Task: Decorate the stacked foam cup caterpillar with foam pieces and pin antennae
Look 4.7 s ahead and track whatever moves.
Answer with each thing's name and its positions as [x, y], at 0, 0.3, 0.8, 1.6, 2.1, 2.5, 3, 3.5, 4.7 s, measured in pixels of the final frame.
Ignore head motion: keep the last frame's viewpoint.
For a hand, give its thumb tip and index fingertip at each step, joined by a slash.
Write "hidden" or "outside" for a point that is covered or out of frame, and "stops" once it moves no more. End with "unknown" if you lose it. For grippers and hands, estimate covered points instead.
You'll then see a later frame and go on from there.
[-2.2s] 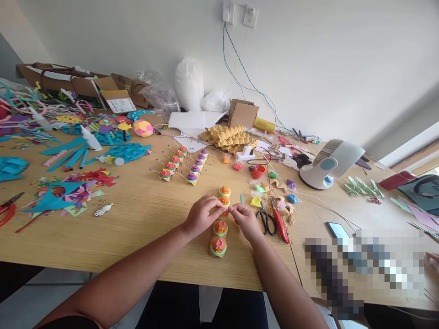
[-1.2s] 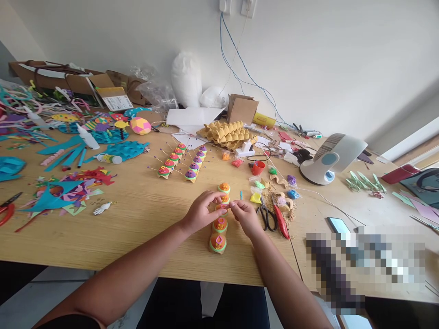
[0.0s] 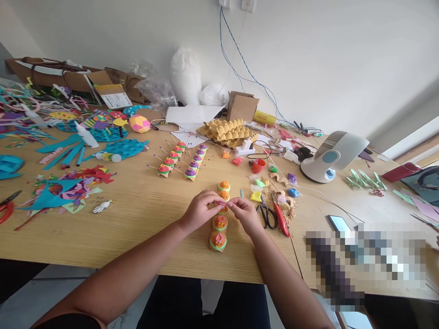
small pink foam clay strip: [226, 204] [228, 203] [226, 200] [226, 194] stops
left hand: [223, 204]/[226, 202] [224, 205]/[225, 205] [224, 204]/[226, 198] [221, 194]/[223, 192] [219, 192]/[222, 191] [218, 191]/[221, 190] [218, 191]/[217, 190] [218, 191]/[217, 188] [209, 183]/[219, 193]
right hand: [228, 202]/[228, 206] [230, 200]/[227, 208] [229, 200]/[229, 204] [231, 193]/[228, 197] [231, 193]/[228, 195] [230, 193]/[227, 195] [230, 193]/[229, 195] [231, 191]/[229, 195] [236, 191]/[228, 194]

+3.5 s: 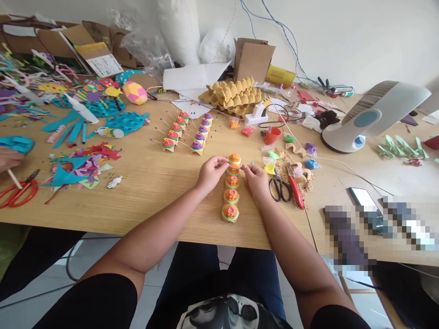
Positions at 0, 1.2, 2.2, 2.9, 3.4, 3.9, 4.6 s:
small pink foam clay strip: [235, 164] [234, 166] [233, 163] [234, 163] [235, 162] [239, 162] [246, 165]
left hand: [229, 164]/[228, 162] [219, 156]/[230, 167] [222, 159]/[233, 163] [225, 160]/[235, 162] [228, 164]/[234, 162] [228, 164]/[236, 159] [220, 159]/[227, 154]
right hand: [243, 164]/[240, 169] [248, 164]/[239, 168] [241, 168]/[236, 163] [241, 168]/[234, 163] [240, 168]/[234, 163] [248, 164]/[240, 163] [250, 166]/[254, 165]

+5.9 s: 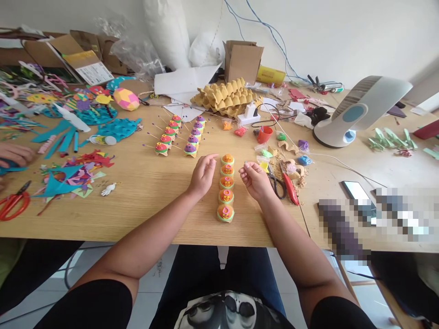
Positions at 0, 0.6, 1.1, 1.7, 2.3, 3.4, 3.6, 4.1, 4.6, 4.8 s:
orange and green segmented caterpillar: [226, 189] [226, 189] [226, 189] [226, 189] [224, 198] stops
left hand: [213, 160]/[218, 155] [212, 160]/[216, 155] [213, 161]/[217, 155] [214, 161]/[220, 156] [215, 163]/[223, 160] [230, 176]/[230, 174] [229, 175]/[228, 170] [218, 166]/[219, 162] [219, 166]/[220, 163] [228, 174]/[230, 167]
right hand: [245, 163]/[246, 167] [247, 161]/[247, 170] [241, 166]/[241, 172] [241, 164]/[239, 172] [235, 169]/[236, 173] [230, 174]/[228, 175] [232, 172]/[231, 173] [242, 164]/[240, 171] [241, 165]/[236, 172] [234, 171]/[230, 178]

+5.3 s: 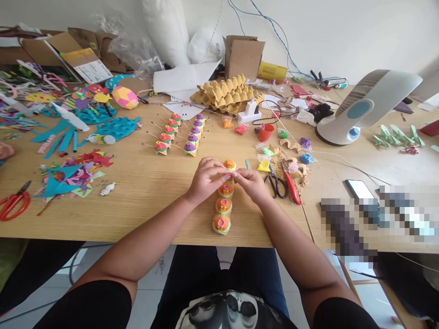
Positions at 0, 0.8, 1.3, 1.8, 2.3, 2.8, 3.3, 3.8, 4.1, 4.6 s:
small pink foam clay strip: [231, 174] [231, 173] [232, 170] [232, 167] [232, 168] [230, 163] [228, 160] [224, 162] stops
left hand: [230, 176]/[231, 173] [229, 175]/[230, 172] [227, 171]/[229, 169] [226, 168]/[229, 166] [227, 169]/[227, 168] [226, 166]/[227, 165] [220, 161]/[222, 161] stops
right hand: [231, 173]/[230, 182] [231, 173]/[230, 177] [234, 170]/[232, 174] [236, 164]/[237, 173] [236, 167]/[236, 171] [232, 160]/[235, 165] [233, 159]/[233, 161] [228, 162]/[227, 163] [231, 159]/[229, 163] [228, 162]/[231, 164]

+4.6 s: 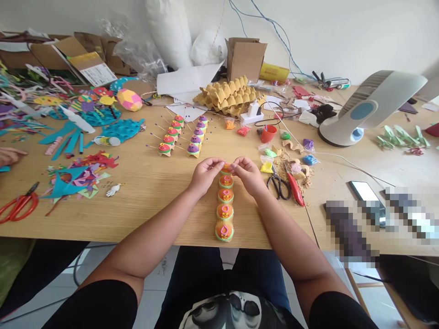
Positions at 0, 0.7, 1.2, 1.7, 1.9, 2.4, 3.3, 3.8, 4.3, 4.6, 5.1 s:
left hand: [223, 163]/[224, 161] [225, 165]/[227, 162] [233, 177]/[232, 164] [232, 173]/[229, 164] [230, 171]/[229, 168] [227, 168]/[224, 166] [229, 172]/[226, 164] [225, 168]/[226, 167] [226, 171]/[226, 163] [231, 175]/[229, 166] [227, 169]/[227, 165]
right hand: [232, 164]/[234, 166] [234, 162]/[233, 166] [231, 164]/[231, 170] [228, 166]/[226, 167] [229, 165]/[228, 166] [233, 162]/[229, 168] [231, 165]/[230, 172] [234, 163]/[227, 173] [232, 165]/[230, 173] [233, 163]/[230, 173] [237, 162]/[229, 168]

